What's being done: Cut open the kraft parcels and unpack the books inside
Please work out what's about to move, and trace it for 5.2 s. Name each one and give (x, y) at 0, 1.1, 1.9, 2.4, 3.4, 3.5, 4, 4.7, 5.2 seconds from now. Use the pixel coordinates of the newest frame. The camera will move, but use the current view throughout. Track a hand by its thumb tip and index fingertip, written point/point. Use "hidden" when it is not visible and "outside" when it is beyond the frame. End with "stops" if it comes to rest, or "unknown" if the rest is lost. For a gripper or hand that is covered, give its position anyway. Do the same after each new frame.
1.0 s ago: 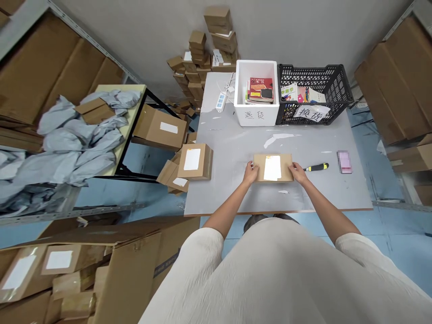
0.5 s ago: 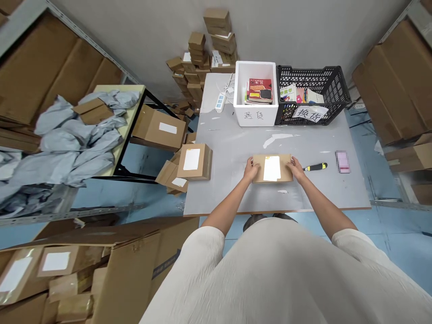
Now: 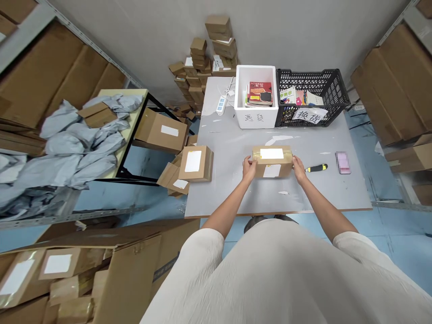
taped rectangular kraft parcel: (273, 161) (272, 167) (256, 161) (276, 158) (251, 158) (249, 159) (262, 164) stops
left hand: (255, 160)/(250, 156) (271, 174)/(273, 163) (261, 165)/(262, 155) (270, 165)/(271, 154) (240, 161)/(240, 152) (235, 161)/(234, 152) (246, 169)/(245, 159) (261, 174)/(264, 167) (261, 176)/(262, 168)
right hand: (292, 158)/(290, 154) (288, 167)/(286, 164) (268, 163)/(274, 154) (289, 160)/(293, 150) (269, 166)/(270, 163) (267, 167)/(268, 163) (278, 168)/(280, 164) (307, 174)/(306, 170) (313, 174)/(309, 167)

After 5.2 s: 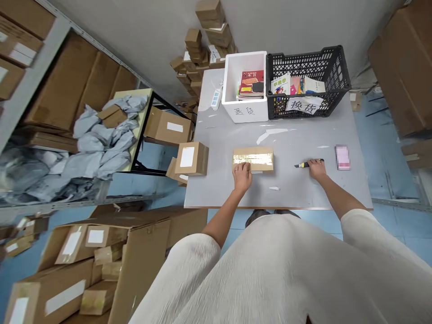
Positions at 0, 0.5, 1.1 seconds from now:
black and yellow utility knife: (309, 164) (307, 164) (276, 151)
right hand: (309, 170)/(306, 162) (309, 168)/(307, 165) (277, 154)/(275, 150)

